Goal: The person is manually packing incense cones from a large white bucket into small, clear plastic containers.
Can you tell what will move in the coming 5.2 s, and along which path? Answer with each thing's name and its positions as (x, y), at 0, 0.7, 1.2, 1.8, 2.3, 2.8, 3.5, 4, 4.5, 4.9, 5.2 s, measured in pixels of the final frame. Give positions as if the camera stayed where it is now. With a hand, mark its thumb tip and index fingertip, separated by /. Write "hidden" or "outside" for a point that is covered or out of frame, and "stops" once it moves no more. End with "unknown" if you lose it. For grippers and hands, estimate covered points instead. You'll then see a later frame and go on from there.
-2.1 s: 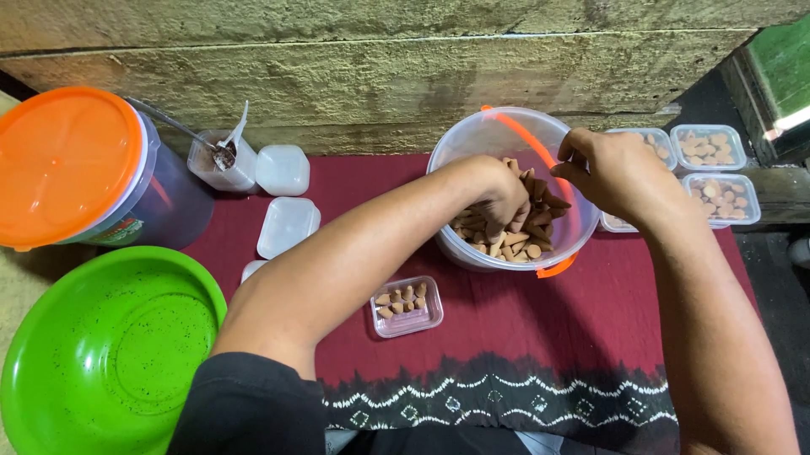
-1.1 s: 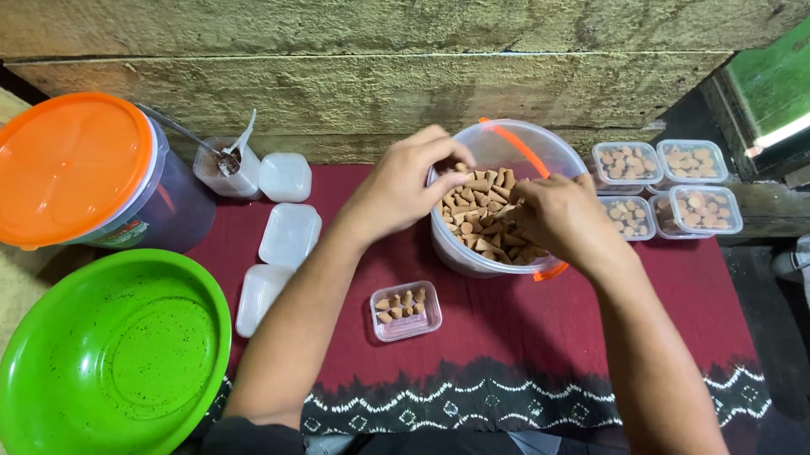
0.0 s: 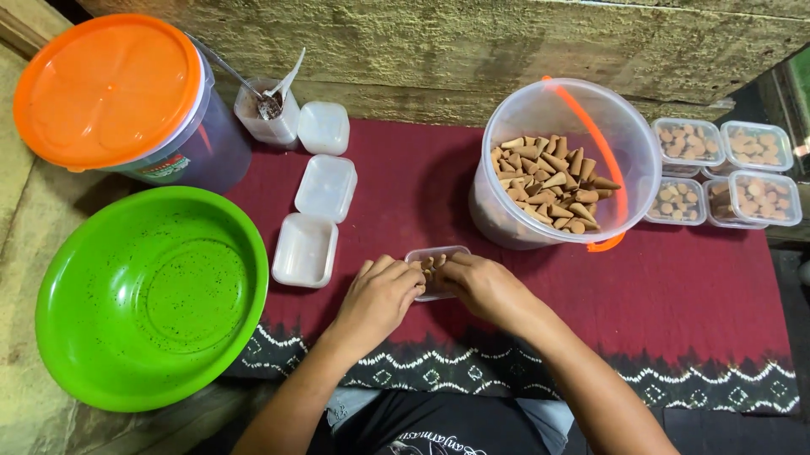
brown incense cone: hidden hidden hidden hidden hidden hidden hidden hidden (630, 156) (642, 143) (644, 140)
left hand: (421, 291)/(422, 283) (420, 291)/(417, 279) (423, 279)/(408, 276) (405, 217)/(401, 232) (484, 157)/(479, 134) (482, 163)/(485, 133) (489, 156)/(489, 120) (527, 196)/(530, 186) (556, 193)/(549, 189) (562, 177)/(555, 175) (564, 202)/(570, 187)
right hand: (441, 287)/(448, 284) (431, 290)/(433, 286) (430, 298)/(433, 287) (571, 256)/(582, 258) (584, 173)/(584, 169) (520, 182)/(530, 172) (565, 167)/(564, 150) (605, 176)/(620, 162) (617, 161)/(626, 154) (631, 151)/(643, 140) (632, 147)/(646, 135)

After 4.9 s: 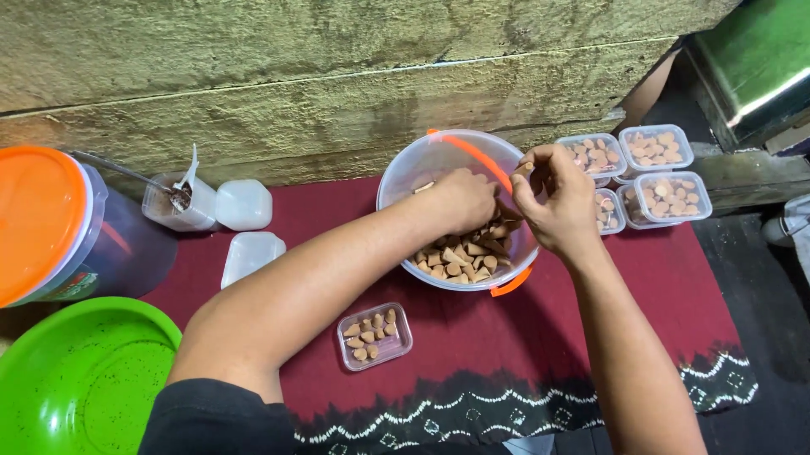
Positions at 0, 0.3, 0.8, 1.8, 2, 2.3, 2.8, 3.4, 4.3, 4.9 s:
brown incense cone: (524, 169) (527, 165) (505, 233) (422, 313) (410, 325) (394, 340) stops
brown incense cone: hidden hidden (340, 288) (371, 329) (376, 335) (383, 344) stops
left hand: (477, 205)/(474, 201) (473, 235)/(479, 218) (323, 298)/(332, 287) (375, 338)/(378, 339) (376, 343)/(374, 350) (351, 330)/(349, 329) (319, 312)/(316, 312) (373, 257)/(370, 265) (347, 277)/(346, 285) (327, 293)/(325, 293)
right hand: (520, 177)/(526, 165) (520, 172)/(529, 159) (505, 233)/(508, 230) (391, 339)/(401, 345) (394, 336)/(403, 345) (406, 337)/(411, 347) (522, 240)/(523, 239) (480, 216)/(477, 218) (474, 228)/(490, 224) (497, 214)/(495, 215)

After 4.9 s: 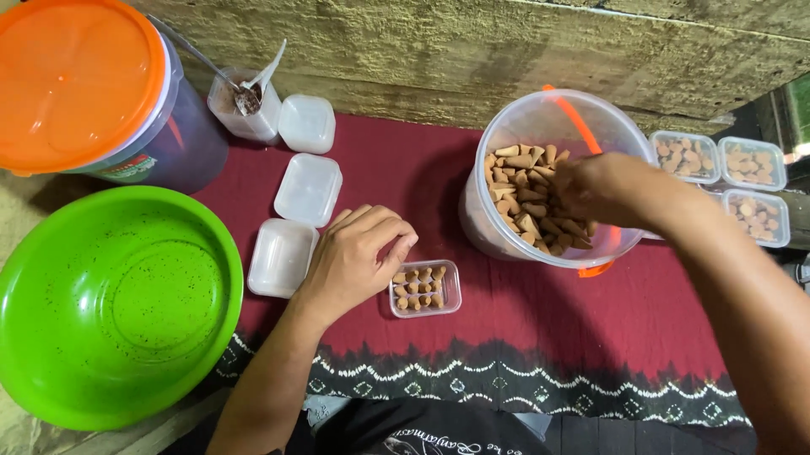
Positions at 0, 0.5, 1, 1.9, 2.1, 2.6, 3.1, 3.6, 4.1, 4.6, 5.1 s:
brown incense cone: hidden (611, 129) (607, 133) (606, 135) (608, 128) (602, 129) (601, 129) (601, 131) (592, 128) (478, 282) (454, 280)
brown incense cone: hidden hidden hidden (545, 160) (436, 197) hidden hidden hidden (442, 283) (435, 269) hidden
left hand: (405, 240)/(405, 239) (514, 199)/(516, 194) (530, 188)/(529, 184) (537, 169)/(557, 149) (442, 205)/(460, 185) (442, 296)/(449, 291) (443, 289)/(441, 287) (431, 293)/(435, 286) (438, 293)/(450, 277) (442, 298)/(441, 294) (439, 304)/(431, 307)
right hand: (575, 196)/(570, 196) (614, 144)/(606, 123) (606, 142)/(602, 133) (605, 147)/(610, 131) (610, 133)/(615, 120) (609, 134)/(610, 118) (604, 132)/(607, 118) (604, 135)/(606, 120) (596, 135)/(595, 112) (484, 290)/(478, 275) (454, 291)/(456, 278)

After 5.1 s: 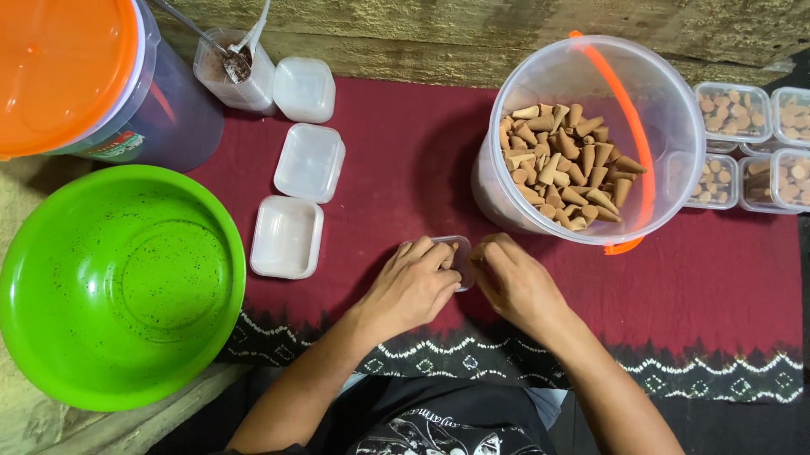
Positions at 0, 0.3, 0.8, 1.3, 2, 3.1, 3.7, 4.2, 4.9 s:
brown incense cone: (475, 259) (472, 264) (468, 272) (464, 280) (464, 280) (464, 280) (464, 280) (464, 280) hidden
brown incense cone: hidden hidden hidden hidden hidden hidden (387, 282) (406, 271) hidden
left hand: (457, 283)/(448, 286) (451, 284)/(433, 292) (449, 284)/(436, 292) (436, 236)/(446, 227) (550, 130)/(566, 124) (551, 155)/(566, 149) (392, 288)/(397, 276) (407, 281)/(413, 262) (419, 278)/(416, 277)
right hand: (474, 270)/(476, 257) (468, 271)/(469, 270) (471, 277)/(470, 280) (519, 297)/(517, 288) (672, 129)/(662, 116) (662, 140)/(657, 139) (576, 187)/(571, 185) (588, 174)/(579, 163) (432, 282)/(432, 275)

